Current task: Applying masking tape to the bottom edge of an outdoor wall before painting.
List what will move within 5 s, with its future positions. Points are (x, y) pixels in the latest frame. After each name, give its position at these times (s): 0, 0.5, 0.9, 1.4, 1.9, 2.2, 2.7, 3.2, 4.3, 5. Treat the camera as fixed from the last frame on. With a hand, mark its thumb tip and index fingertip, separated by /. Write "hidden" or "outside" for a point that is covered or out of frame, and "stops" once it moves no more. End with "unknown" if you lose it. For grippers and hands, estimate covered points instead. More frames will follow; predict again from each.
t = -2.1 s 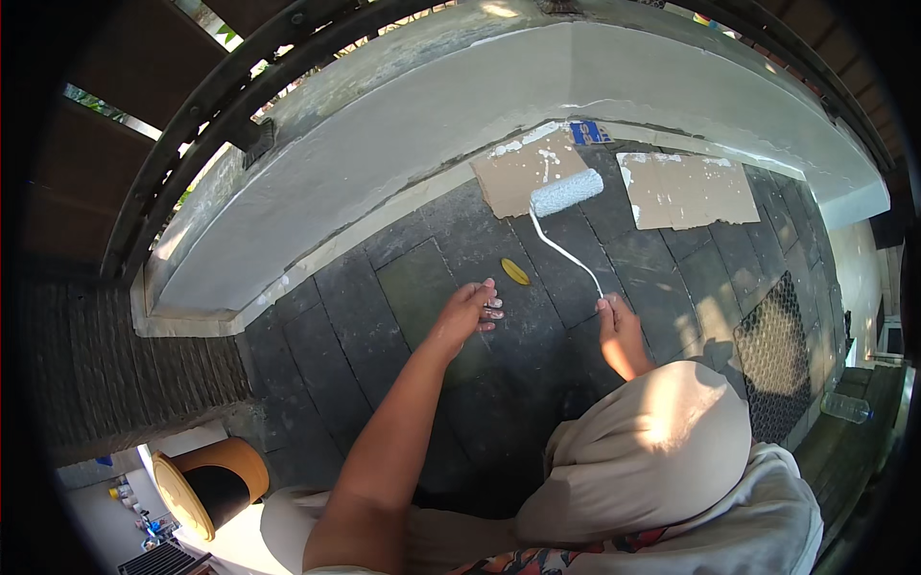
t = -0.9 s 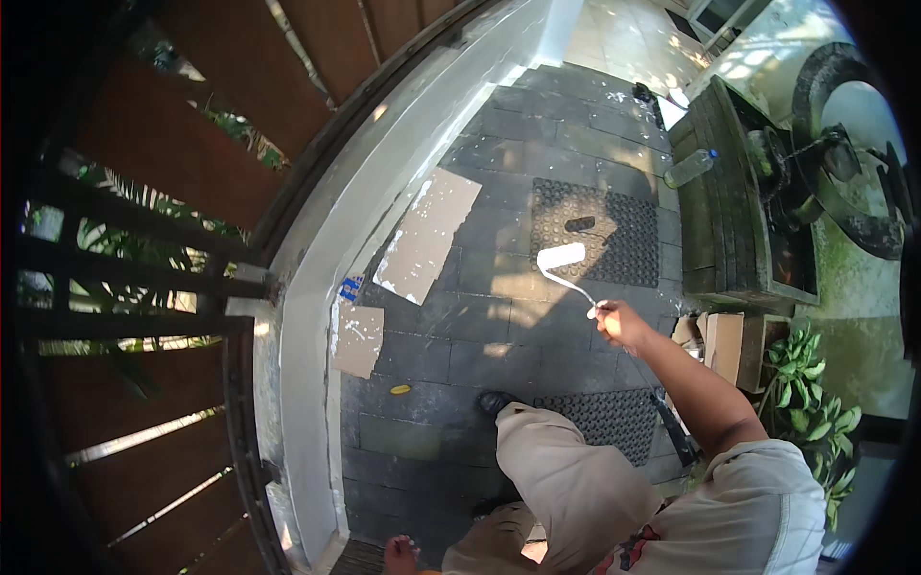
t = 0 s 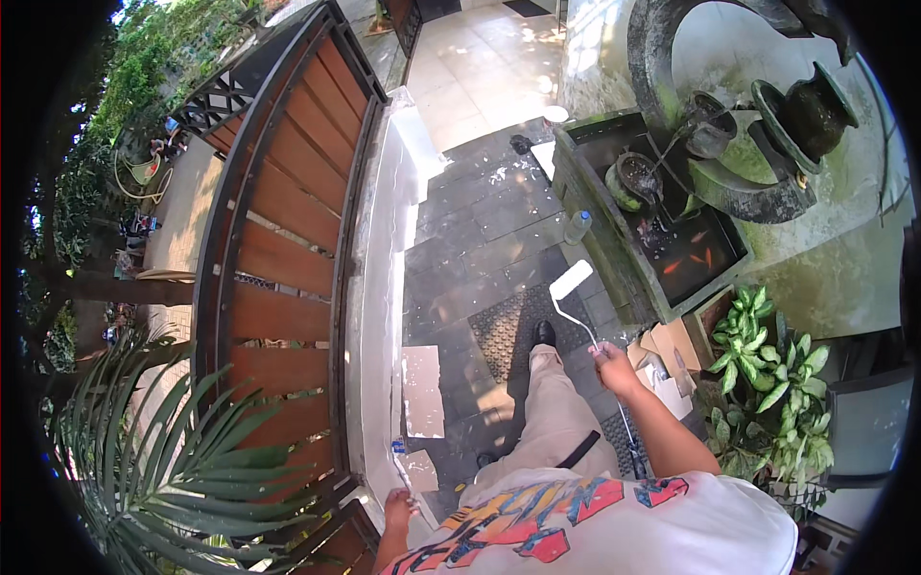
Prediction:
long-handled paint roller: (571, 279) (514, 174) (485, 104) (533, 78) (548, 132) (551, 143) (550, 149) (553, 146) (545, 168) (545, 167)
left hand: (404, 491)/(407, 490) (491, 229)/(503, 243) (505, 125)/(513, 133) (470, 91)/(470, 106) (352, 162)/(351, 169) (401, 126)/(399, 132) (408, 125)/(405, 129) (426, 131)/(424, 134) (448, 140)/(446, 141) (504, 158)/(518, 152)
right hand: (591, 349)/(590, 355) (551, 221)/(547, 226) (512, 156)/(514, 161) (548, 112)/(557, 115) (571, 134)/(573, 137) (582, 140)/(584, 144) (605, 140)/(609, 143) (597, 137)/(603, 132) (601, 155)/(606, 159) (590, 155)/(599, 163)

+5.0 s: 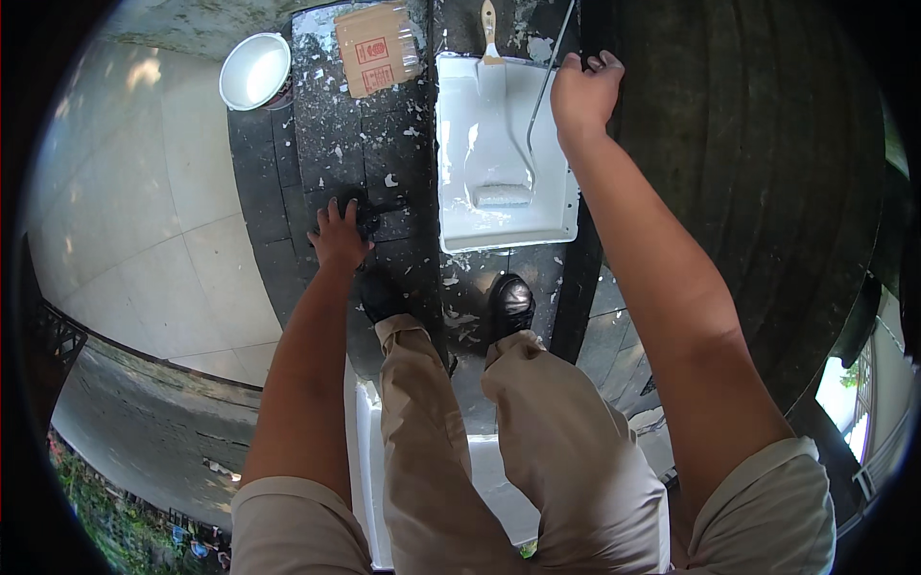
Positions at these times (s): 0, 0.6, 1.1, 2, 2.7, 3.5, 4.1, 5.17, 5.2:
black plastic bag: (355, 216) (358, 299) (276, 455) (764, 541) (795, 507) (801, 469) (787, 454) (725, 407) (722, 405)
left hand: (362, 241)/(351, 197) (346, 320)/(327, 283) (265, 457)/(263, 427) outside/(810, 527) (796, 508)/(799, 486) (808, 464)/(809, 462) (794, 450)/(792, 449) (724, 407)/(723, 409) (718, 406)/(718, 408)
right hand: (569, 56)/(600, 55) (517, 513)/(488, 481) unknown

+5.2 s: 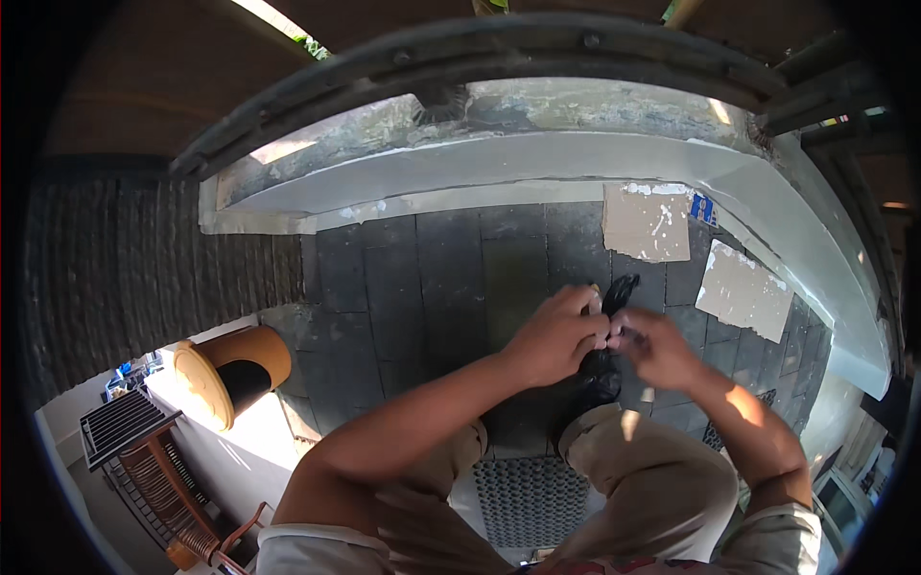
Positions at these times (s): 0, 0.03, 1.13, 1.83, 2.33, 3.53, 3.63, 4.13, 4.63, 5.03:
black plastic bag: (603, 359) (600, 351) (616, 271) (597, 261) (605, 265) (602, 268) (607, 267) (617, 244) (598, 262) (604, 283)
wide masking tape roll: hidden hidden hidden hidden hidden (598, 260) (598, 262) (595, 275) (570, 227) (586, 237)
left hand: (595, 348)/(599, 343) (596, 328)/(599, 323) (604, 272)/(595, 268) (574, 261)/(581, 250) (586, 290)/(578, 284) (578, 297)/(566, 247) (583, 292)/(572, 244) (598, 299)/(587, 252) (559, 233)/(566, 211) (582, 251)/(573, 217)
right hand: (614, 351)/(617, 346) (614, 332)/(616, 328) (628, 256)/(626, 262) (615, 257)/(620, 236) (656, 234)/(649, 231) (632, 284)/(627, 272) (647, 308)/(645, 302) (629, 254)/(644, 242) (636, 250)/(641, 245) (645, 250)/(641, 253)

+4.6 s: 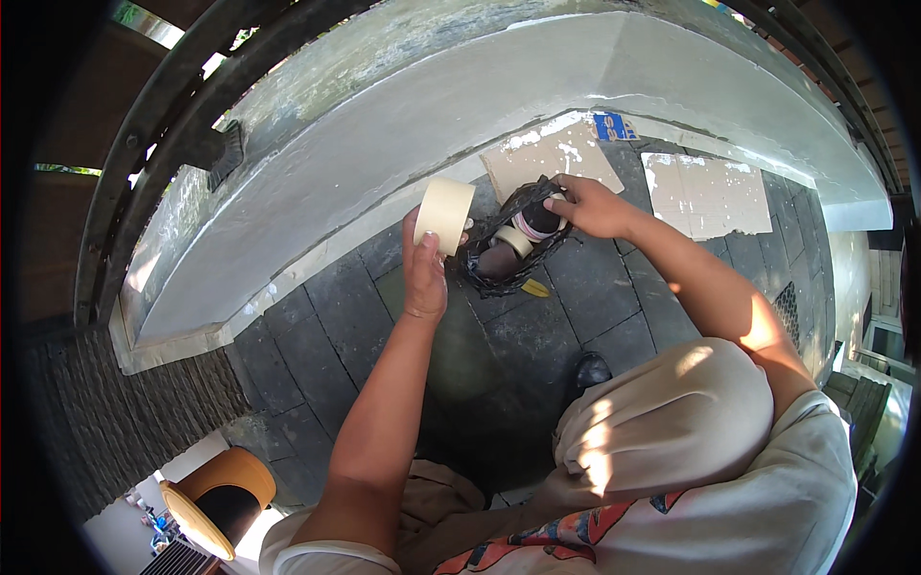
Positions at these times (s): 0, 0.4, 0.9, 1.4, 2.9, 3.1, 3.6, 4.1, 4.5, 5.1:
black plastic bag: (511, 241) (528, 262) (528, 264) (531, 262) (638, 321) stops
wide masking tape roll: (443, 216) (472, 218) (472, 225) (472, 229) (447, 250) (457, 261) (467, 266) (482, 267) (487, 262) (522, 225)
narrow masking tape roll: (537, 221) (548, 219) (543, 252) (538, 263) (649, 335) (649, 335) (649, 335) (649, 335) (649, 335) hidden
small paint-spattered cardboard sheet: (551, 161) (551, 161) (551, 161) (551, 161) (541, 170) (547, 168) (565, 176) (615, 184) (682, 202) (701, 206)
left hand: (427, 229)/(436, 201) (469, 236)/(448, 203) (478, 243)/(446, 215) (479, 248)/(445, 219) (445, 243)/(427, 227) (455, 254)/(439, 239) (466, 260)/(451, 245) (483, 263)/(469, 244) (491, 259)/(471, 239) (539, 261)/(499, 206)
right hand: (548, 204)/(555, 196) (557, 198)/(558, 206) (552, 246)/(552, 237) (529, 277)/(514, 219) (561, 211)/(583, 173) (595, 182)/(629, 168) (604, 191)/(616, 201) (660, 207)/(675, 199) (713, 212)/(729, 214) (532, 242)/(524, 192)

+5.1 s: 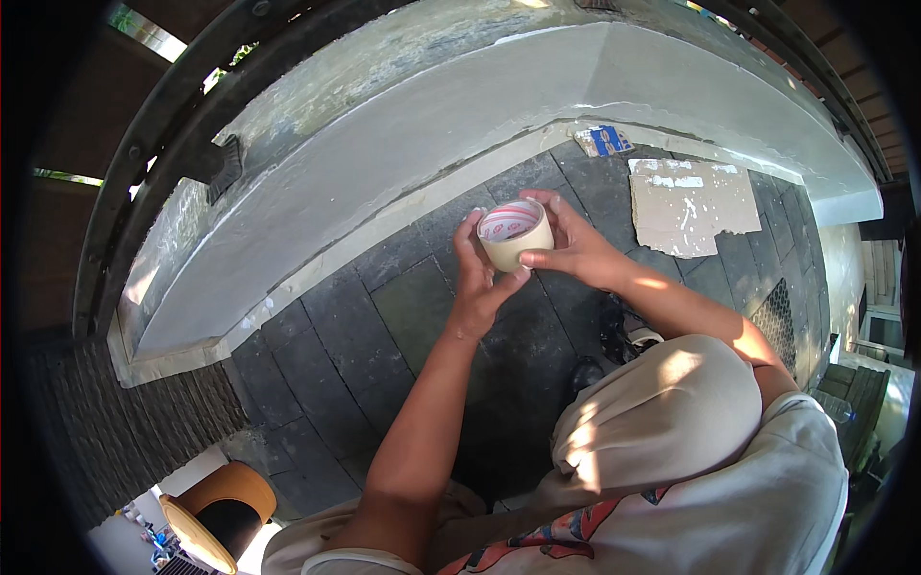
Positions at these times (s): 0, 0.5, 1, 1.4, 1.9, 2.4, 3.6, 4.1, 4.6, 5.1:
wide masking tape roll: (515, 234) (502, 211) (513, 224) (515, 212) (500, 207) (503, 212) (499, 217) (508, 223) (511, 230) (500, 263)
left hand: (532, 269)/(493, 217) (482, 245)/(471, 202) (515, 234)/(459, 202) (515, 234)/(472, 196) (536, 249)/(476, 223) (542, 249)/(487, 228) (534, 243)/(482, 229) (537, 248)/(487, 237) (534, 253)/(491, 237) (518, 282)/(499, 264)
right hand: (525, 250)/(517, 203) (530, 229)/(510, 182) (554, 202)/(524, 192) (516, 241)/(516, 165) (522, 229)/(533, 193) (536, 207)/(541, 199) (544, 202)/(535, 175) (542, 210)/(539, 204) (545, 203)/(549, 195) (526, 239)/(521, 216)

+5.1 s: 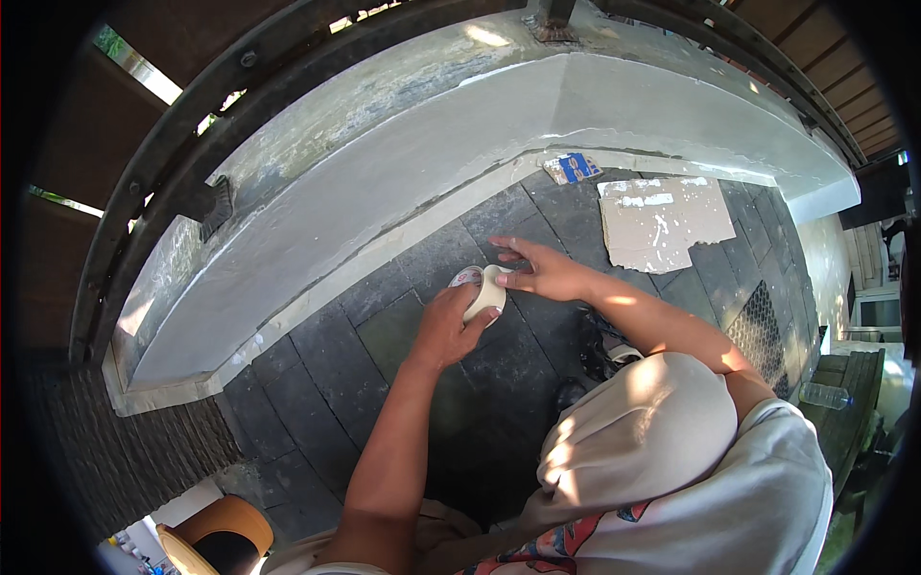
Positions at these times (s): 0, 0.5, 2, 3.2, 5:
wide masking tape roll: (478, 293) (469, 302) (302, 415) (324, 415) (250, 434)
left hand: (496, 310)/(477, 294) (487, 299)/(461, 289) (312, 411)/(311, 400) (323, 408)/(324, 404) (262, 427)/(245, 401)
right hand: (501, 269)/(496, 247) (522, 256)/(521, 261) (542, 230)/(544, 236) (494, 169)/(506, 184) (303, 400)/(315, 392)

